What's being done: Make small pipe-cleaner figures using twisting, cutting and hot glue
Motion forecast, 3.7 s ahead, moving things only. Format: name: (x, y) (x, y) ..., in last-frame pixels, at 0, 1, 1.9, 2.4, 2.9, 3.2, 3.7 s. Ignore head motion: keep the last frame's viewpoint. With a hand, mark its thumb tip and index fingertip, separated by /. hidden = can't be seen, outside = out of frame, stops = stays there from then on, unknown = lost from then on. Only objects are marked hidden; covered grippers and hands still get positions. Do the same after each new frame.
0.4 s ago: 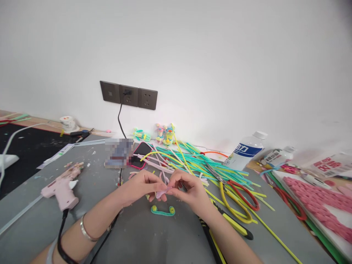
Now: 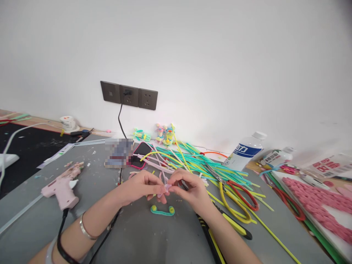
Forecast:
small pink pipe-cleaner piece: (166, 189) (165, 187) (168, 181) (167, 179) (167, 179) (168, 178) (167, 175)
left hand: (168, 189)/(167, 198) (168, 190)/(162, 196) (170, 183)/(161, 193) (169, 183)/(160, 191) (170, 181)/(162, 189) (169, 181)/(162, 189) (166, 178)/(157, 185)
right hand: (168, 188)/(167, 187) (167, 187)/(165, 187) (166, 188)/(166, 174) (168, 182)/(168, 177) (172, 180)/(168, 176) (173, 180)/(166, 175) (176, 178)/(171, 170)

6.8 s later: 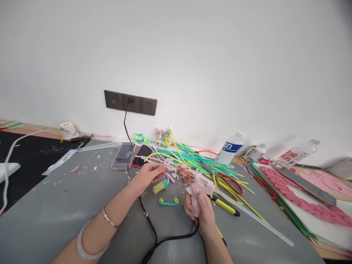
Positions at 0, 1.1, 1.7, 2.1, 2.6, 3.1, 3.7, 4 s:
small pink pipe-cleaner piece: (167, 167) (174, 175) (172, 169) (170, 167) (161, 158) stops
pink hot glue gun: (196, 184) (196, 163) (197, 165) (197, 166) (194, 169) (188, 173) (182, 174) (183, 174)
left hand: (169, 166)/(168, 174) (174, 176)/(167, 185) (168, 170)/(168, 177) (167, 167)/(165, 174) (160, 159)/(159, 165) stops
right hand: (199, 193)/(183, 188) (177, 169)/(179, 169) (177, 170)/(179, 171) (182, 169)/(179, 170) (185, 174)/(177, 179) (180, 178)/(177, 180) (176, 182)/(172, 180) (175, 182)/(172, 181)

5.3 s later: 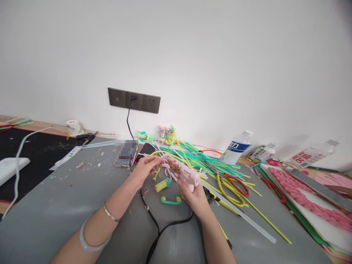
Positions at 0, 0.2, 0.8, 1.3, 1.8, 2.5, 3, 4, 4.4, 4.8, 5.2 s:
small pink pipe-cleaner piece: (164, 158) (164, 158) (165, 164) (168, 167) (171, 170) (177, 176) (176, 176) (177, 177) (177, 176) (176, 174) (176, 172)
pink hot glue gun: (185, 173) (185, 174) (174, 140) (70, 180) (77, 186) stops
left hand: (163, 159)/(163, 164) (163, 158)/(163, 163) (166, 164)/(165, 167) (167, 166)/(165, 174) (168, 163)/(166, 171) (175, 174)/(171, 184) (175, 172)/(172, 183) (174, 174)/(171, 184) (174, 174)/(171, 182) (173, 171)/(170, 181) (172, 169)/(169, 179)
right hand: (177, 180)/(175, 172) (176, 181)/(175, 173) (169, 143)/(169, 146) (74, 202)/(85, 165) (137, 157)/(131, 151) (179, 174)/(175, 175) (179, 176)/(176, 174) (183, 186)/(174, 176) (181, 184)/(175, 175) (177, 181)/(174, 175) (174, 177)/(173, 171)

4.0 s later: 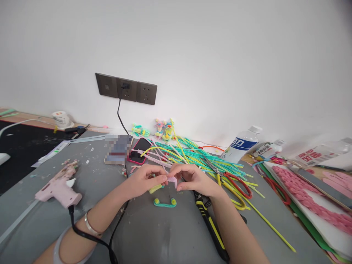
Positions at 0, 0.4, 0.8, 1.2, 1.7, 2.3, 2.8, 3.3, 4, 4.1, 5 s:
left hand: (168, 176)/(165, 186) (168, 176)/(165, 185) (168, 173)/(164, 183) (166, 170)/(163, 181) (166, 171)/(163, 180) (167, 173)/(161, 182) stops
right hand: (177, 191)/(169, 179) (176, 189)/(169, 177) (171, 185)/(168, 176) (168, 179)/(168, 172) (170, 180)/(168, 173) (171, 181)/(170, 176) (173, 180)/(169, 175) (172, 179)/(169, 175) stops

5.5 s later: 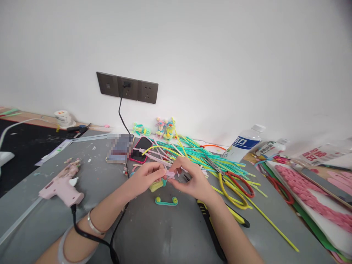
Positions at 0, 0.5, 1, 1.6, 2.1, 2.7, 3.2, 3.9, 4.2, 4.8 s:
right hand: (170, 178)/(171, 174) (170, 176)/(171, 175) (170, 176)/(172, 176) (171, 175)/(174, 177) (167, 177)/(169, 170) (171, 171)/(170, 170) stops

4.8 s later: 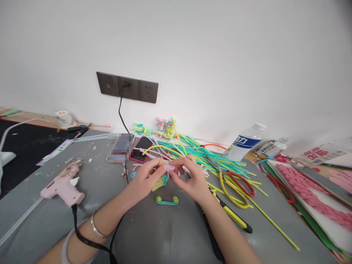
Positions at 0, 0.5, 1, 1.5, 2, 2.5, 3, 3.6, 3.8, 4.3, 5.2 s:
small pink pipe-cleaner piece: (170, 168) (170, 168) (170, 168) (164, 161) (166, 162) (166, 161) (167, 162) (166, 163) (167, 163) (168, 165) (170, 166)
left hand: (169, 165)/(159, 176) (168, 165)/(160, 177) (168, 166)/(160, 177) (160, 159)/(154, 170) (163, 162)/(158, 171) (164, 160)/(156, 170) (164, 162)/(156, 172) (164, 163)/(158, 173) (165, 163)/(158, 173) (166, 164)/(159, 173) (166, 164)/(162, 174)
right hand: (172, 170)/(171, 168) (172, 170)/(170, 167) (172, 171)/(170, 168) (179, 179)/(175, 158) (197, 188)/(206, 197) (202, 225)/(209, 233) (191, 208)/(187, 214) (194, 210)/(191, 218) (194, 214)/(192, 224) (212, 212)/(212, 225) (205, 215)/(217, 193)

